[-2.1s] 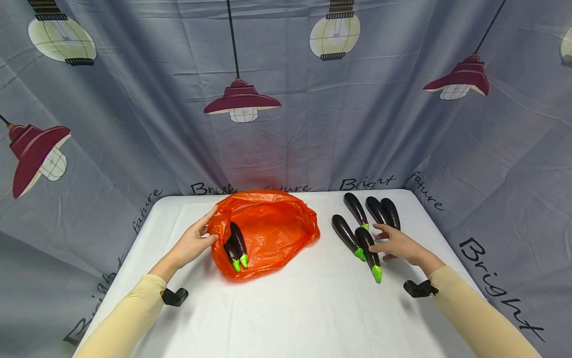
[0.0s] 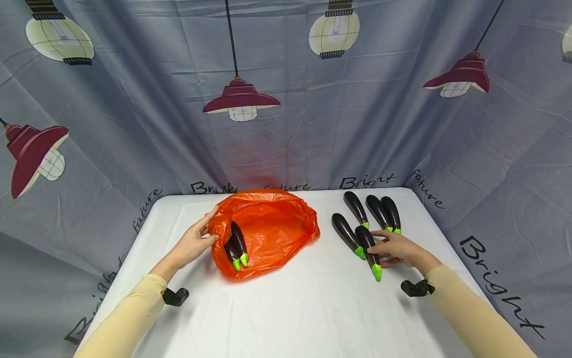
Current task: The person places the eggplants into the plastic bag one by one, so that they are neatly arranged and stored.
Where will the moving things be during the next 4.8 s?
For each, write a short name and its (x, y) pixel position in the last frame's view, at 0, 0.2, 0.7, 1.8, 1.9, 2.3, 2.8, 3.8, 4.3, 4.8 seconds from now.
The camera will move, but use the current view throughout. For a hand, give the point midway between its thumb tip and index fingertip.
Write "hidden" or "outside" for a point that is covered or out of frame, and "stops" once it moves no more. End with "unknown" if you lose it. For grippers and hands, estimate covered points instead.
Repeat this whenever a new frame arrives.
dark purple eggplant with green stem: (368, 251) (368, 251) (368, 250) (368, 251) (368, 251) (368, 251) (369, 250) (367, 231) (350, 227) (330, 226)
right hand: (376, 244) (376, 244) (376, 245) (376, 246) (376, 246) (375, 245) (376, 245) (378, 226) (360, 222) (339, 221)

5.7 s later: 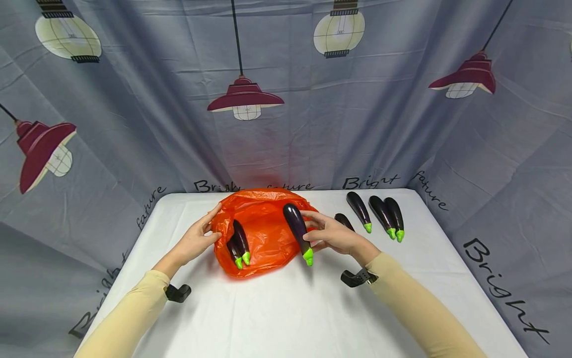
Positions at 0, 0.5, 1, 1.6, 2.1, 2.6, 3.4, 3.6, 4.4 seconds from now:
dark purple eggplant with green stem: (298, 231) (281, 233) (270, 234) (260, 230) (255, 228) (252, 229) (251, 233) stops
right hand: (306, 225) (289, 227) (278, 229) (267, 225) (262, 224) (258, 225) (256, 227) stops

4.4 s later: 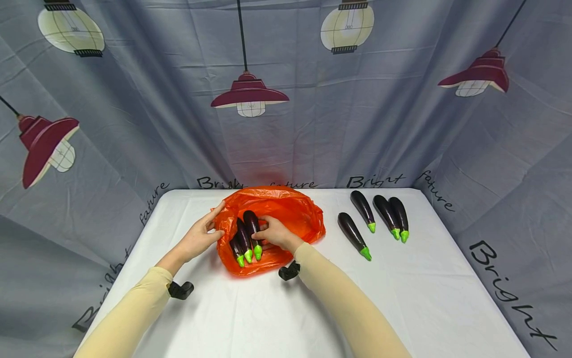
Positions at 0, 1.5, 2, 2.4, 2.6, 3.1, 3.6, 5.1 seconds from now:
right hand: (258, 227) (264, 226) (267, 227) (277, 227) (283, 227) (305, 228) (338, 226) (416, 210)

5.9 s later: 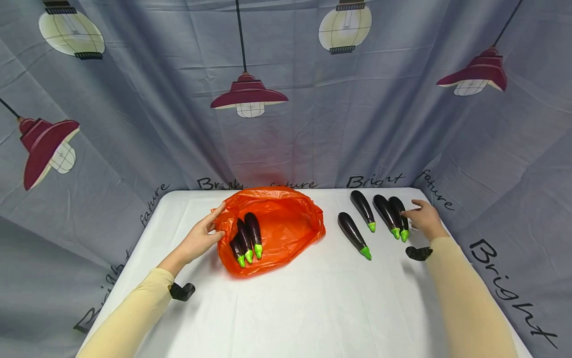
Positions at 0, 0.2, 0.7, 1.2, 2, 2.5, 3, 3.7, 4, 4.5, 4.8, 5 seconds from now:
dark purple eggplant with green stem: (399, 217) (399, 217) (399, 217) (399, 216) (399, 216) (399, 216) (402, 215) (407, 209) (403, 204) (388, 204) (379, 202) (374, 201)
right hand: (416, 207) (416, 209) (412, 211) (411, 212) (410, 212) (409, 212) (413, 210) (419, 202) (414, 198) (399, 198) (390, 197) (386, 196)

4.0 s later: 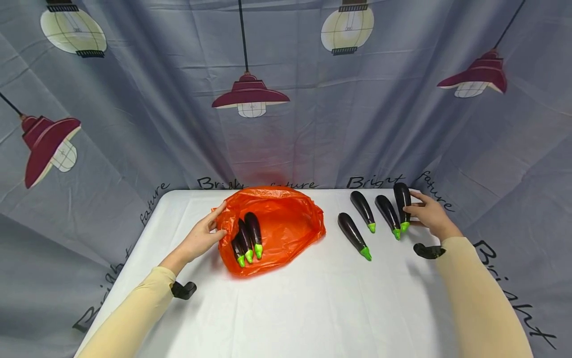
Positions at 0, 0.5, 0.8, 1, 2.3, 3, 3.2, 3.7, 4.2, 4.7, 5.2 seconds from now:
dark purple eggplant with green stem: (403, 205) (389, 204) (379, 202) (374, 202) (345, 210) (331, 218) (324, 221) (308, 228) (293, 230) (280, 232) (271, 231)
right hand: (414, 199) (399, 199) (391, 197) (387, 197) (357, 204) (341, 212) (334, 216) (317, 221) (302, 224) (287, 227) (278, 226)

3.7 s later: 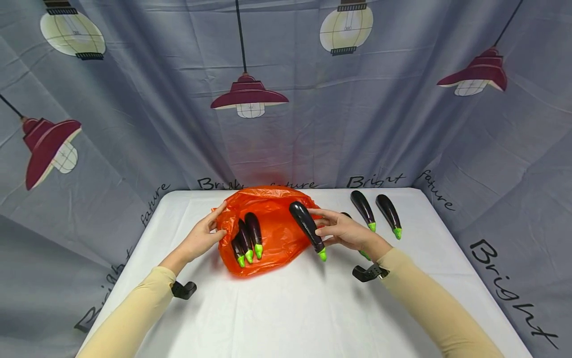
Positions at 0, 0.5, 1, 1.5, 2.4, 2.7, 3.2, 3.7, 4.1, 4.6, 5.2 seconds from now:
dark purple eggplant with green stem: (308, 228) (293, 230) (280, 232) (271, 232) (267, 225) stops
right hand: (317, 221) (302, 224) (287, 227) (278, 226) (274, 220) (274, 221) (272, 222) (273, 224) (273, 224) (275, 224) (281, 228)

